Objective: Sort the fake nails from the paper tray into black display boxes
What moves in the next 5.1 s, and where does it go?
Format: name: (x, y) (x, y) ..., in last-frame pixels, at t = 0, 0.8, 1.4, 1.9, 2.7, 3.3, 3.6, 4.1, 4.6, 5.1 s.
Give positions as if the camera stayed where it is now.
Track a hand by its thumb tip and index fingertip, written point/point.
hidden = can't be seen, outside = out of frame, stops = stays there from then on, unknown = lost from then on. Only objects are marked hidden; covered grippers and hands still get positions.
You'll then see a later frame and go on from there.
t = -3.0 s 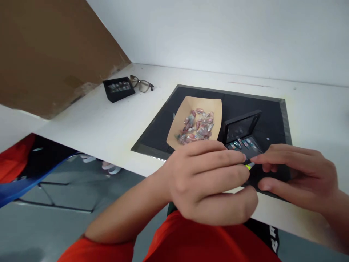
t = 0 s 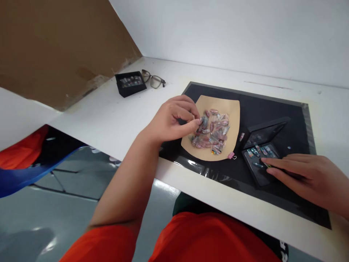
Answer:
brown paper tray: (212, 128) (212, 128) (216, 128) (217, 127) (217, 125) (217, 125) (217, 123) (217, 124) (218, 124) (219, 122)
left hand: (201, 121)/(192, 135) (211, 139)/(215, 139) (210, 137)/(218, 139) (212, 135)/(218, 136) (207, 126)/(213, 123) (216, 140)/(222, 136) (216, 133)/(220, 133) (216, 131)/(217, 133) (214, 135)/(221, 132) (214, 136)/(219, 138)
right hand: (271, 169)/(259, 162) (272, 168)/(257, 153) (269, 168)/(259, 160) stops

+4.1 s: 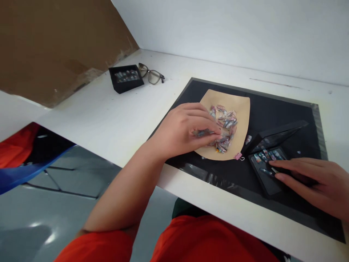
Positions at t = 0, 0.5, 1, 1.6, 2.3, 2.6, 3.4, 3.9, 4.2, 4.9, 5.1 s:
silver-grey fake nail: hidden hidden hidden (216, 124) (224, 122) (224, 121) (256, 177) (297, 200) (303, 206) (287, 175) (280, 168)
left hand: (222, 135)/(223, 136) (219, 137)/(226, 134) (219, 139)/(224, 140) (217, 126)/(225, 110) (225, 132)/(225, 100) (228, 129)/(223, 101) unknown
right hand: (278, 176)/(266, 165) (277, 176)/(264, 165) (276, 175)/(264, 166) (278, 174)/(264, 164) (276, 177)/(265, 166) (276, 176)/(264, 165) (304, 173)/(289, 175) (293, 200)/(274, 190) (304, 213)/(278, 201) (284, 169)/(287, 172) (276, 169)/(279, 172)

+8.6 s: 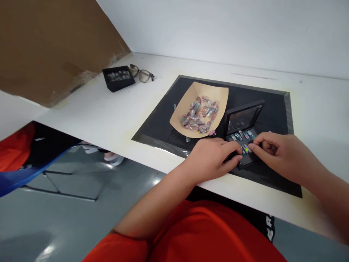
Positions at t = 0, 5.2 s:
left hand: (240, 156)/(237, 154) (191, 94)/(196, 65)

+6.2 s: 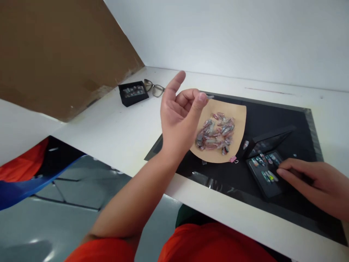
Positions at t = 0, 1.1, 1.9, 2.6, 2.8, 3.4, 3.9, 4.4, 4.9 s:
grey and pink fake nail: (210, 97) (324, 202) (308, 194) (314, 190) (312, 189) (318, 191) (287, 177) (278, 175) (278, 176)
right hand: (277, 170)/(280, 176) (298, 184)/(278, 178) (292, 191)/(273, 176) (297, 192)/(281, 172) (298, 191)/(282, 172) (322, 182)/(291, 180) (279, 176)/(281, 176) (273, 172)/(279, 173) (277, 179)/(276, 174)

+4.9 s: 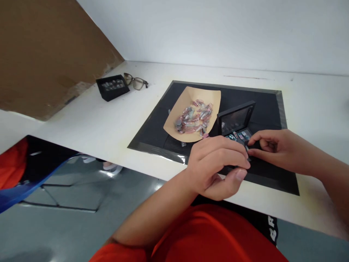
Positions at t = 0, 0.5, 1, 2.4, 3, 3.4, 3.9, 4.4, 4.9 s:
wide grey fake nail: hidden hidden hidden hidden hidden (230, 119) (276, 123) (260, 144) (257, 144)
left hand: (257, 175)/(248, 169) (220, 198)/(247, 176) unknown
right hand: (244, 151)/(250, 150) (245, 153)/(251, 151) (255, 139)/(258, 144) unknown

